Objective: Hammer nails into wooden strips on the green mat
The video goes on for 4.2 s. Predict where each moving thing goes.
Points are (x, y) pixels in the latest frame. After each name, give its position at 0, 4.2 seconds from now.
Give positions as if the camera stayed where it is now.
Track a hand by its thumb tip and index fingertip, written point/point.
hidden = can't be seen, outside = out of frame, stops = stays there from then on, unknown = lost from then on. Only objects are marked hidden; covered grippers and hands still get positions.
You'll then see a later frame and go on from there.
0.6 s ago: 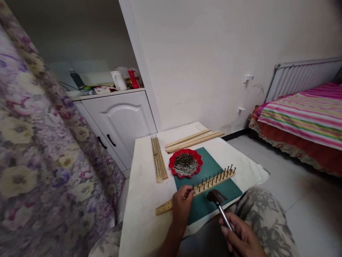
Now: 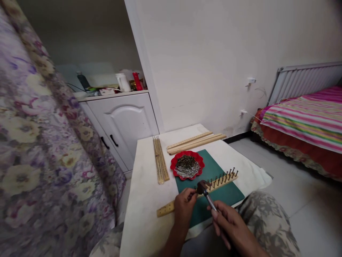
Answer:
claw hammer with metal shaft: (211, 203) (212, 211)
right hand: (211, 209)/(208, 212) (213, 220)/(211, 227)

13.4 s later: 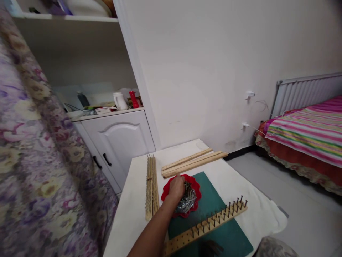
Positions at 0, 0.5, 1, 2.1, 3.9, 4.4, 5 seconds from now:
dark metal nail: hidden hidden (181, 222) (189, 230) hidden hidden hidden
left hand: (181, 183)/(184, 184) (178, 185)/(183, 185) (178, 225)/(184, 224) (188, 230)/(189, 234) (176, 219)/(180, 217) (177, 190)/(179, 191) (174, 200)/(175, 199)

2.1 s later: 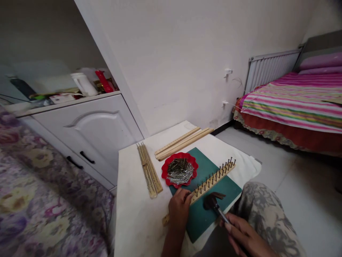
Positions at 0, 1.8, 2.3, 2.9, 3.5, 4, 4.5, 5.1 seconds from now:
claw hammer with metal shaft: (221, 213) hidden (211, 217) (221, 223) (225, 224) (224, 224) (213, 210) (211, 213)
dark metal nail: hidden hidden hidden (174, 173) (192, 202) (194, 198) (195, 199) (194, 201)
left hand: (191, 194)/(192, 197) (179, 188)/(182, 187) (174, 167)/(176, 168) (174, 175)/(175, 174) (189, 205)/(193, 206) (194, 199)/(195, 202) (193, 200)/(195, 204) (192, 202)/(195, 205)

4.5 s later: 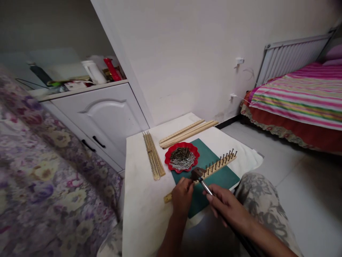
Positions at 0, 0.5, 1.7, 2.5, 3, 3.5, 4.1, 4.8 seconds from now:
claw hammer with metal shaft: (208, 191) (206, 193) hidden hidden (214, 209) (214, 209) (213, 209) (197, 189)
dark metal nail: hidden hidden hidden (178, 178) (185, 184) (186, 182) stops
left hand: (191, 183)/(193, 187) (190, 184)/(193, 187) (174, 154)/(176, 156) (176, 180)/(178, 182) (182, 186)/(184, 188) (184, 182)/(186, 184) (188, 180)/(189, 182) (186, 181)/(188, 187)

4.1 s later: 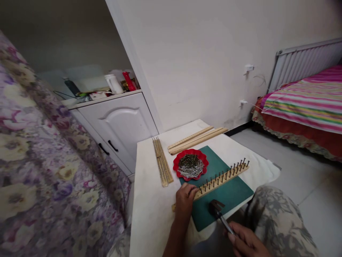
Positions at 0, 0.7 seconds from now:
claw hammer with metal shaft: (225, 222) (207, 199)
right hand: (227, 233)/(227, 243) (205, 202)/(206, 209)

